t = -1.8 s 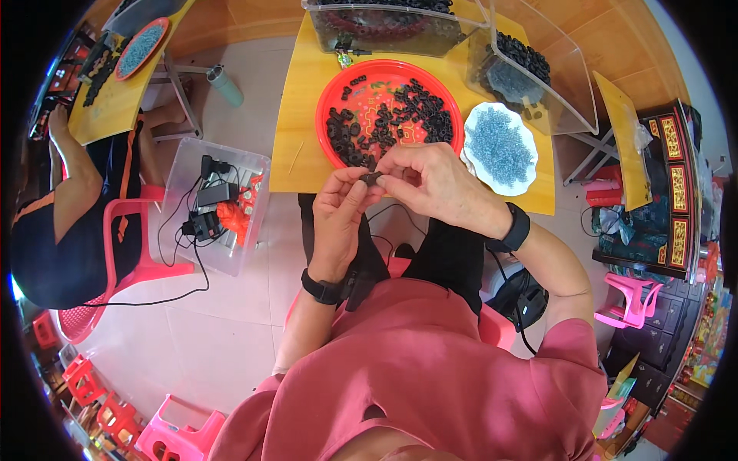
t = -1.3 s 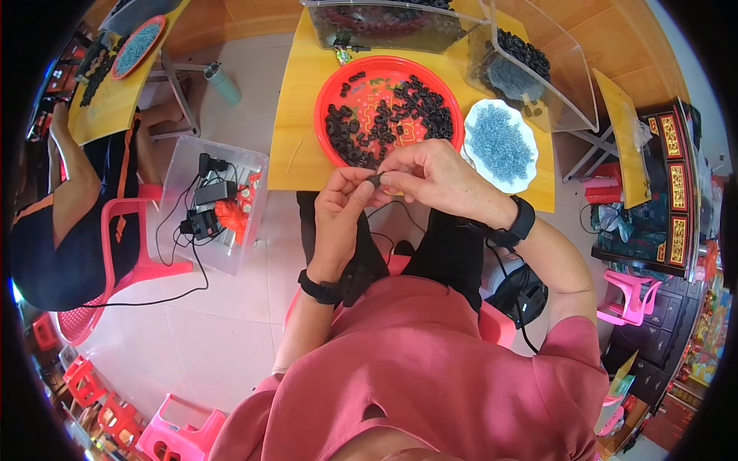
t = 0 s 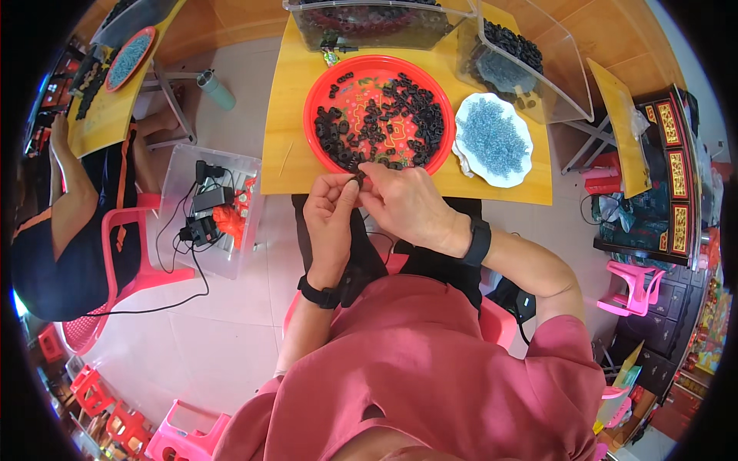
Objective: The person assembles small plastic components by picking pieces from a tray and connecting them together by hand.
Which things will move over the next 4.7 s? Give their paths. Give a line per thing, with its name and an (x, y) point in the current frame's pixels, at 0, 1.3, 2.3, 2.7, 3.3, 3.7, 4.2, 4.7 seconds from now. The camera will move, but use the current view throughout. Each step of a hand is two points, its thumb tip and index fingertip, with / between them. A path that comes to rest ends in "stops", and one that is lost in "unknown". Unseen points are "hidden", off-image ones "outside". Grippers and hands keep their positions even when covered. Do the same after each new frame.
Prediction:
black oval plastic piece: (359, 181) hidden (370, 184) stops
left hand: (351, 183)/(351, 178) (361, 188)/(368, 184) (363, 186)/(371, 182) (366, 189)/(370, 180) (366, 193)/(353, 168) (369, 190)/(372, 180) (373, 189)/(384, 184) (372, 190)/(377, 195)
right hand: (367, 194)/(366, 172) (369, 211)/(386, 190) (377, 193)/(369, 188) (380, 185)/(370, 184) (386, 185)/(378, 190) (382, 184)/(375, 187) stops

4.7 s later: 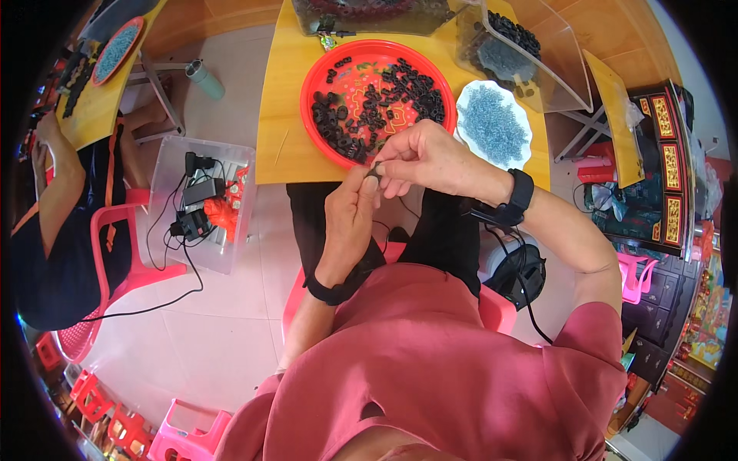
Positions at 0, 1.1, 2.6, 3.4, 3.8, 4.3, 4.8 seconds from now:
left hand: (373, 178)/(378, 182) (369, 177)/(377, 175) (367, 176)/(373, 174) (370, 178)/(376, 175) (367, 175)/(372, 178) (363, 168)/(373, 172) (364, 167)/(377, 167)
right hand: (382, 169)/(377, 174) (383, 169)/(378, 174) (386, 169)/(381, 172) (388, 171)/(384, 177) (382, 187)/(379, 162) (371, 182)/(368, 154) (372, 187)/(364, 154)

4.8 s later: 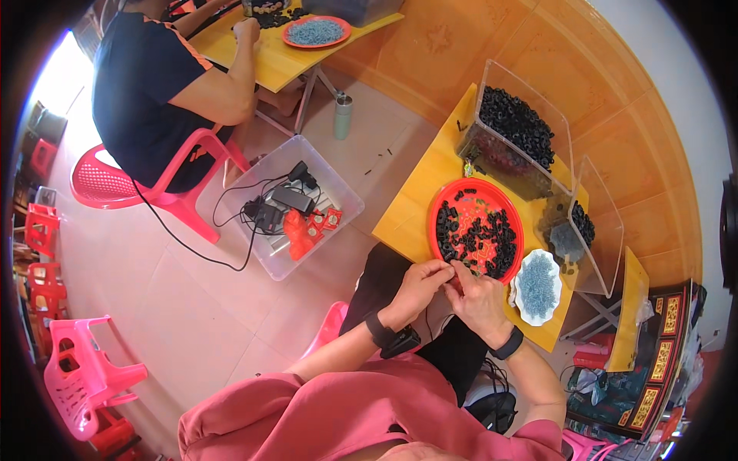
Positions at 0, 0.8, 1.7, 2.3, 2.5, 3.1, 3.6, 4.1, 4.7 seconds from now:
black oval plastic piece: hidden hidden (463, 292) (466, 293) (465, 291) (464, 291) (450, 299) hidden hidden
left hand: (449, 270)/(456, 275) (454, 277)/(456, 280) (459, 289)/(457, 294) (460, 285)/(455, 295) (462, 284)/(455, 296) (459, 285)/(455, 297) (449, 276)/(447, 285) stops
right hand: (448, 286)/(457, 261) (452, 292)/(468, 282) (454, 299)/(474, 292) (456, 295)/(476, 291) unknown

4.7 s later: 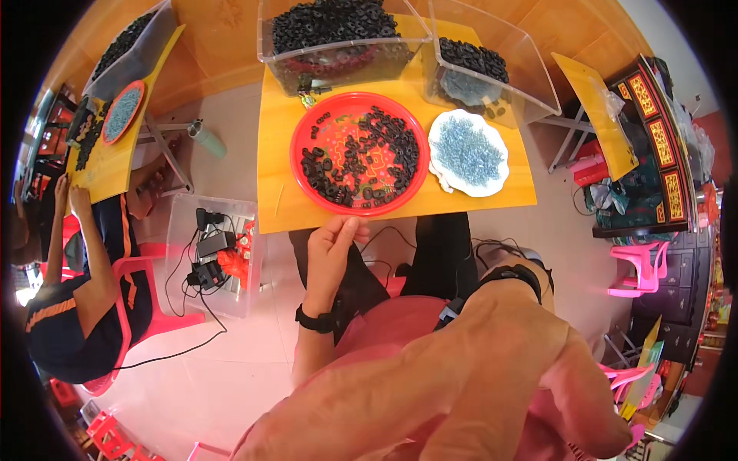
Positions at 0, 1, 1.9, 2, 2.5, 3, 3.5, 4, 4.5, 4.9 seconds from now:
black oval plastic piece: hidden hidden hidden hidden hidden hidden hidden (354, 125) (347, 156) (368, 213)
right hand: (460, 435)/(373, 438) outside (333, 407)/(323, 390) (342, 282)/(339, 266) (363, 161)/(355, 150) (356, 154)/(350, 147) (381, 145)/(385, 142) (359, 133)/(357, 125) (353, 162)/(356, 152) (378, 212)/(371, 194)

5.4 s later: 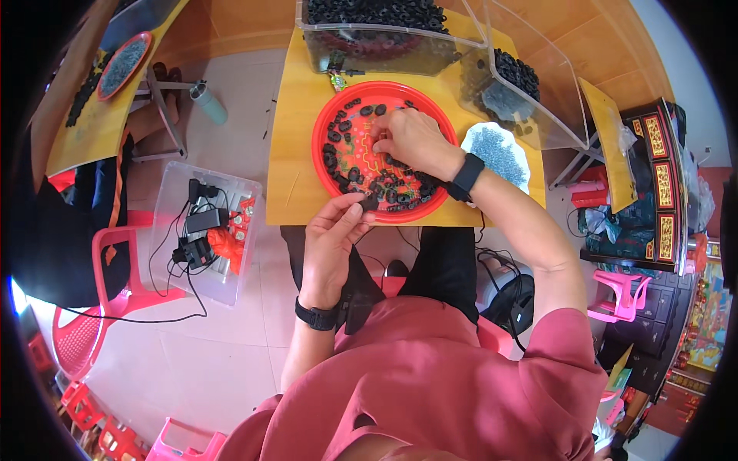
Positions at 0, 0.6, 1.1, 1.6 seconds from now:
black oval plastic piece: (369, 203) (347, 200) (351, 198) (359, 206)
left hand: (354, 206)/(360, 195) (331, 202)/(340, 191) (336, 202)/(344, 189) (347, 206)/(354, 192)
right hand: (380, 146)/(384, 136) (413, 179)/(418, 174) (414, 180)/(419, 175) (414, 164)/(409, 166)

